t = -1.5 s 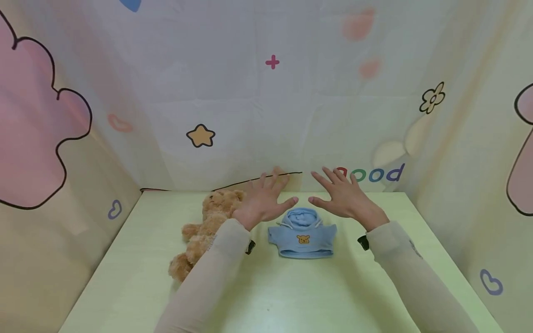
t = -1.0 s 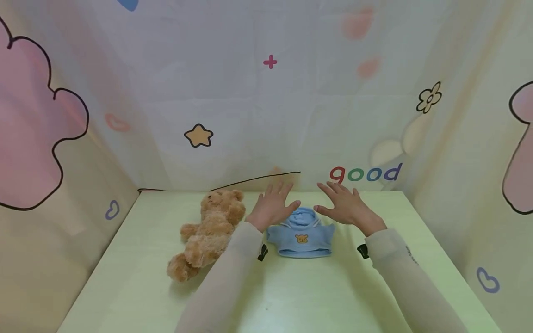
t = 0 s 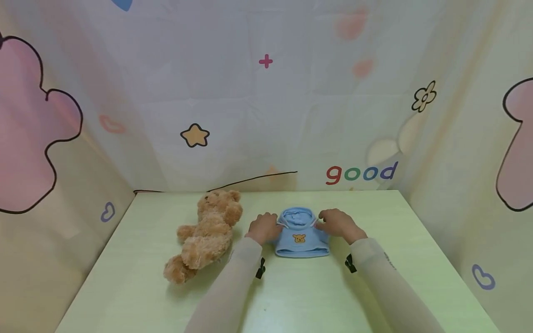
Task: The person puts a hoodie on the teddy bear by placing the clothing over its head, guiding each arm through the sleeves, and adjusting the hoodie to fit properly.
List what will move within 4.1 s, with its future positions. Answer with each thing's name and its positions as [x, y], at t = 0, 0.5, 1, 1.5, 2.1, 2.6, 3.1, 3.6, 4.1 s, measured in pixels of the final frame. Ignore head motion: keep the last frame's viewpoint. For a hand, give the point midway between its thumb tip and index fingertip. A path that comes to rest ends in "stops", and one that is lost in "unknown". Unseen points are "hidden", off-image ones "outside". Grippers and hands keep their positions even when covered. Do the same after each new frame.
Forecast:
small blue hoodie: [299, 234] [299, 234] [301, 232] [303, 226] [305, 208] [299, 193] [281, 184] [259, 181] [232, 180]
left hand: [281, 218] [278, 226] [280, 220] [284, 211] [285, 194] [280, 178] [263, 167] [244, 164] [216, 167]
right hand: [317, 218] [317, 224] [318, 218] [318, 209] [321, 191] [317, 176] [301, 169] [281, 165] [259, 165]

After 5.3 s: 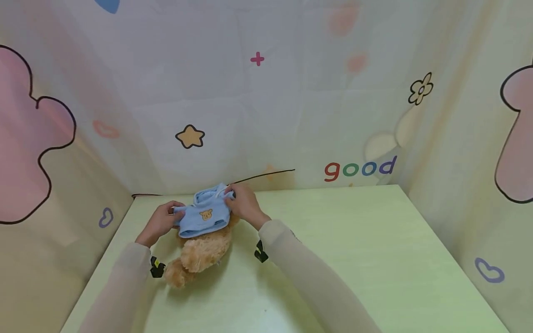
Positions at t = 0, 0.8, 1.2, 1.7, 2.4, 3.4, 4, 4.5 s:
brown teddy bear: [207, 240] [210, 238] [224, 239] [254, 237] [276, 240] [270, 239] stops
small blue hoodie: [206, 212] [212, 213] [227, 213] [258, 211] [279, 215] stops
left hand: [194, 206] [199, 218] [210, 216] [237, 211] [254, 212] [265, 220] [267, 225] [264, 226]
right hand: [231, 194] [238, 199] [252, 202] [281, 202] [299, 207] [303, 205] [290, 227] [294, 223]

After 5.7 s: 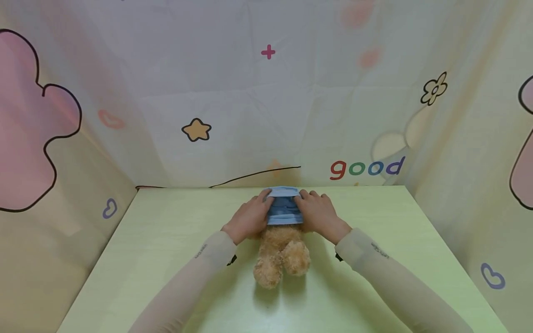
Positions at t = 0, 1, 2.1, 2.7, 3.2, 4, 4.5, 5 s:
small blue hoodie: [284, 206] [276, 177] [272, 177] [272, 176] [272, 186] [270, 188] [271, 192] [274, 194]
left hand: [274, 202] [267, 178] [264, 180] [264, 182] [262, 192] [263, 203] [264, 201] [266, 207]
right hand: [298, 212] [294, 178] [285, 176] [289, 178] [294, 191] [285, 197] [284, 194] [289, 203]

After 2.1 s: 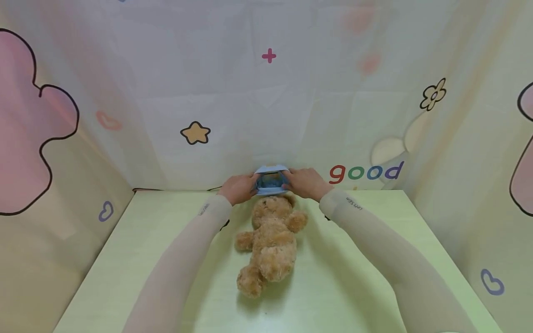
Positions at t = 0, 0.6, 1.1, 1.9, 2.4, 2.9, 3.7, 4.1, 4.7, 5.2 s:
small blue hoodie: [272, 180] [271, 179] [271, 189] [269, 191] [270, 195] [273, 197] [275, 198] [275, 197] [275, 201] [276, 202]
left hand: [263, 183] [263, 185] [261, 195] [262, 206] [263, 204] [265, 211] [272, 212] [275, 213] [269, 215] [265, 215]
right hand: [285, 180] [288, 181] [293, 195] [284, 200] [283, 198] [288, 207] [288, 206] [289, 208] [287, 212] [293, 211]

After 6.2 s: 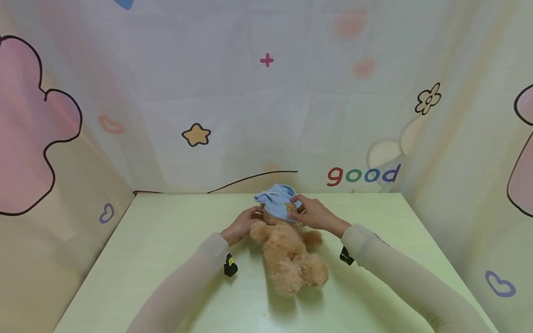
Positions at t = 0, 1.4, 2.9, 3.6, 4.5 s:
brown teddy bear: [285, 241] [273, 239] [278, 248] [280, 254] [282, 255]
left hand: [270, 215] [275, 198] [275, 204] [278, 209] [279, 215]
right hand: [291, 206] [295, 187] [294, 211] [290, 213] [291, 214]

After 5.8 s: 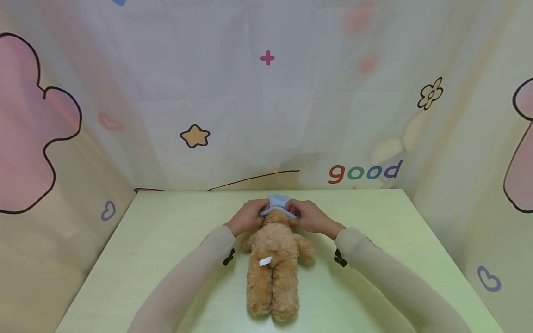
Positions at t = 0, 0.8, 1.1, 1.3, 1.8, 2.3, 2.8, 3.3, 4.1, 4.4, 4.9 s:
left hand: [265, 211] [269, 225] [268, 227] [267, 215] [274, 210] [270, 212] [270, 210] [266, 214] [252, 219] [268, 224] [265, 214]
right hand: [288, 213] [292, 227] [291, 228] [289, 214] [286, 210] [289, 212] [292, 208] [291, 215] [289, 213] [287, 217] [288, 213]

